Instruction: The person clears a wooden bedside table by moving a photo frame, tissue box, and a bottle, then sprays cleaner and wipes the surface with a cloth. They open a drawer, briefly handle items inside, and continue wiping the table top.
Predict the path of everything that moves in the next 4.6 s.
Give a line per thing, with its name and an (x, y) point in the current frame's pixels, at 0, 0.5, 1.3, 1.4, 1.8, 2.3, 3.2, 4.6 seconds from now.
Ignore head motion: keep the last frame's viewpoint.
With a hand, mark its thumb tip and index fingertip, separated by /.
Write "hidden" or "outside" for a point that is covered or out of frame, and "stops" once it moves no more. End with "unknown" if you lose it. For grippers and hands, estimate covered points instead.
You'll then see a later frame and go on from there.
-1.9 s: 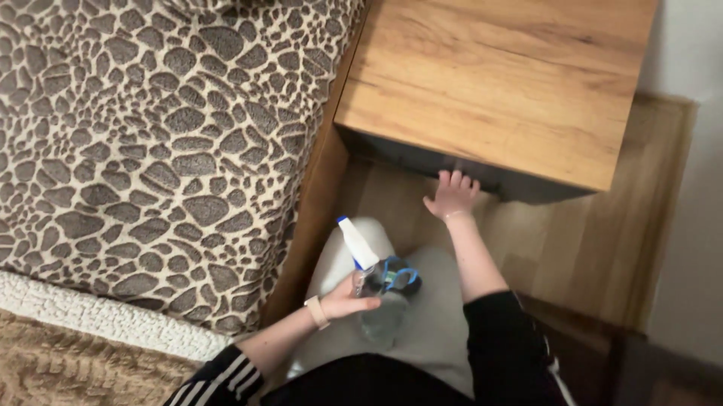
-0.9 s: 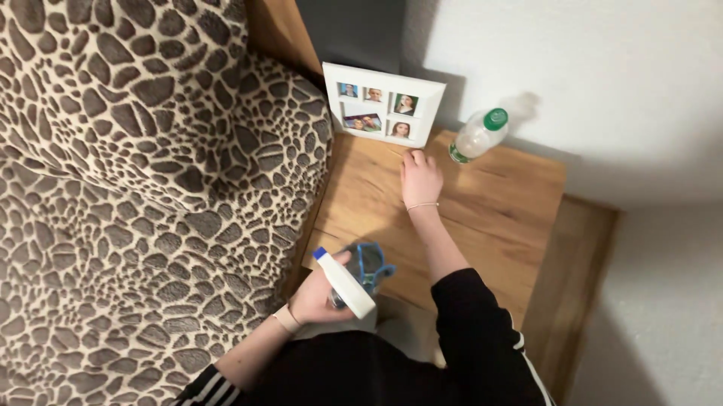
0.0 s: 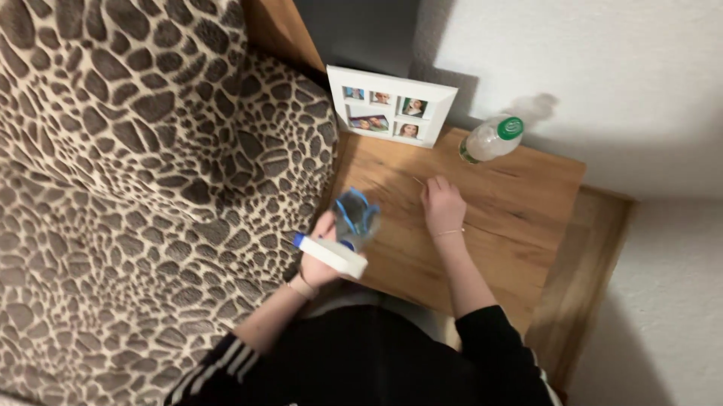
clear spray bottle with white and blue trigger: (345, 242) (361, 238) (347, 236) (350, 229) (356, 248) (353, 254) (350, 303) (404, 335)
grey cloth with blue trim: (356, 211) (357, 203) (354, 202) (360, 206) (373, 254) (366, 256) (345, 303) (370, 318)
wooden toothpick: (423, 183) (452, 199) (469, 245) (470, 268) (481, 393) outside hidden hidden
left hand: (370, 269)/(359, 224) (386, 242)/(370, 214) (355, 240)/(357, 214) (365, 250)/(361, 230) (372, 268)/(376, 256) (369, 270)/(374, 258) (352, 336)/(356, 315) (340, 122)/(330, 107)
right hand: (425, 188)/(430, 189) (450, 209)/(450, 203) (464, 250)/(464, 254) (468, 266)/(467, 270) outside outside (346, 352)/(355, 298) (390, 339)/(394, 323)

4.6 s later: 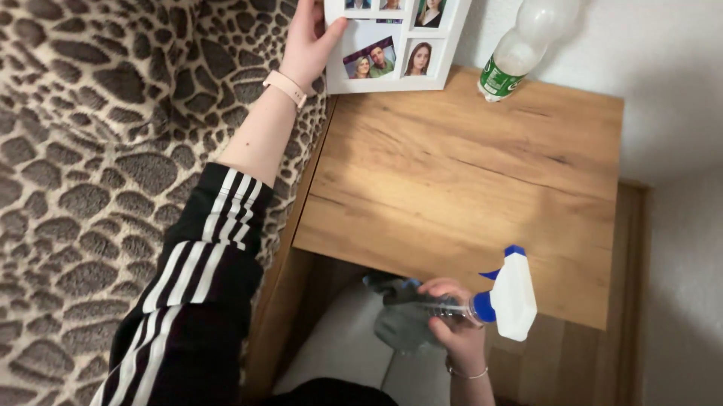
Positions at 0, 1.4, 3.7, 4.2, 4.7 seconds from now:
clear spray bottle with white and blue trigger: (452, 309) (458, 385) (364, 305) (396, 328) (526, 371)
grey cloth with blue trim: (395, 291) (374, 367) (384, 292) (392, 319) (346, 335)
white collage photo frame: (393, 34) (137, 223) stops
left hand: (342, 18)/outside (4, 379)/outside (368, 367)/(373, 315) (375, 384)/(375, 329) (334, 359)/(337, 322)
right hand: (431, 317)/(433, 295) (414, 402)/(424, 346) (577, 235)/(577, 230) (484, 363)/(500, 303) (558, 324)/(551, 321)

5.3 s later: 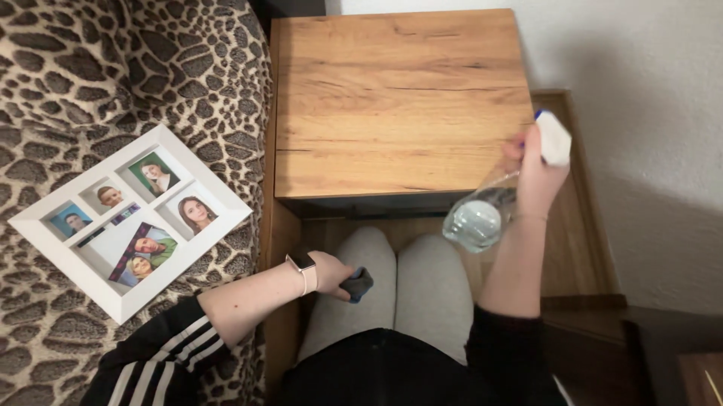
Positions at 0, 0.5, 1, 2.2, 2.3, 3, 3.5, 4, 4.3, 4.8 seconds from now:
clear spray bottle with white and blue trigger: (503, 192) (418, 129) (423, 251) (517, 314) (499, 312) (507, 224) (465, 179) (476, 249) (527, 247) (458, 286)
grey cloth with blue trim: (357, 283) (361, 283) (367, 289) (357, 305) (356, 304) (358, 298) (359, 297) (370, 285) (386, 251) (411, 232)
left hand: (350, 300)/(344, 278) (353, 301)/(348, 278) (359, 304)/(354, 285) (345, 320)/(346, 296) (345, 320)/(349, 295) (347, 312)/(344, 290) (350, 311)/(347, 288) (359, 298)/(352, 282) (385, 263)/(374, 258) (401, 243)/(401, 246)
right hand: (535, 122)/(519, 139) (403, 50)/(404, 71) (403, 205)/(410, 217) (512, 270)/(521, 286) (494, 279)/(504, 290) (515, 166)/(507, 188) (466, 122)/(458, 131) (465, 222)/(470, 229) (531, 227)/(552, 227) (430, 295)/(434, 275)

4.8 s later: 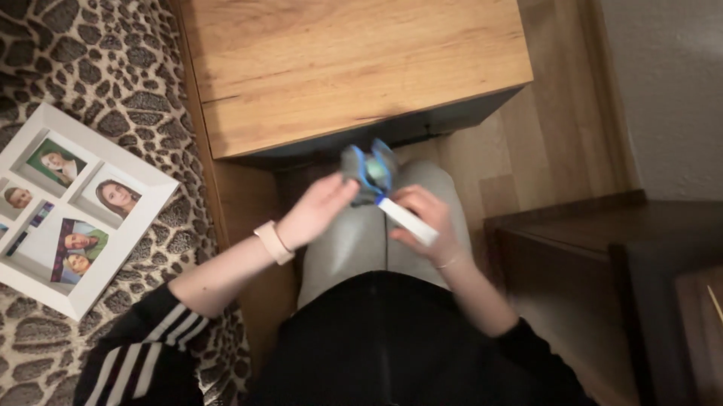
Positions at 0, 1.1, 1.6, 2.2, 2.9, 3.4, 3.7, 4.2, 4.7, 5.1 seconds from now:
clear spray bottle with white and blue trigger: (407, 231) (534, 162) (560, 151) stops
grey cloth with blue trim: (368, 171) (359, 192) (364, 192) (445, 183) (378, 86) (464, 1) (322, 67) (473, 3) (315, 96) (461, 27)
left hand: (357, 187)/(362, 189) (342, 190)/(357, 183) (349, 192)/(360, 184) (312, 169)/(313, 152) (285, 117)/(262, 93) (265, 114)/(245, 84) (265, 121)/(240, 90) (265, 117)/(249, 84) (258, 122)/(227, 91) (257, 123)/(232, 94)
right hand: (393, 240)/(402, 215) (534, 147)/(567, 153) (419, 204)/(442, 173) (507, 165)/(462, 134) (341, 73)/(337, 37) outside (286, 64)/(274, 30) outside (273, 97)/(257, 67) outside

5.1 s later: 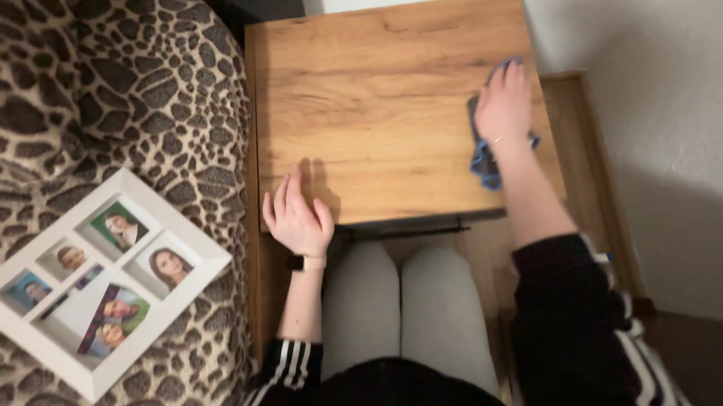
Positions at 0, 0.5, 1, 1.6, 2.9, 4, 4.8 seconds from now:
grey cloth with blue trim: (495, 133) (446, 63) (474, 138) (370, 90) (387, 98) (355, 71) (292, 67)
right hand: (483, 91)/(501, 66) (417, 43)/(422, 18) (460, 101)/(472, 75) (340, 77)/(335, 49) (359, 83)/(349, 65) (315, 39)/(319, 8) (237, 48)/(223, 26)

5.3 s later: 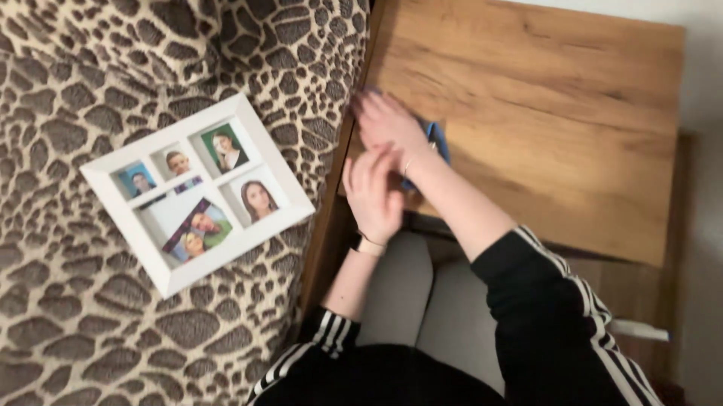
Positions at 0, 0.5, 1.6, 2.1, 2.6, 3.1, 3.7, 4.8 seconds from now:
grey cloth with blue trim: (413, 141) (534, 220) (602, 235) (505, 231) (569, 116) (558, 214) (592, 88) (626, 96)
left hand: (395, 196)/(392, 151) (406, 197)/(399, 166) (423, 208)/(420, 174) (420, 209)/(414, 171) (434, 215)/(416, 176) (426, 216)/(418, 179) (418, 215)/(407, 185) (414, 217)/(409, 187)
right hand: (358, 137)/(357, 115) (537, 182)/(552, 159) (598, 211)/(629, 185) (484, 192)/(488, 169) (535, 82)/(557, 61) (565, 158)/(595, 139) (578, 39)/(598, 21) (624, 40)/(658, 20)

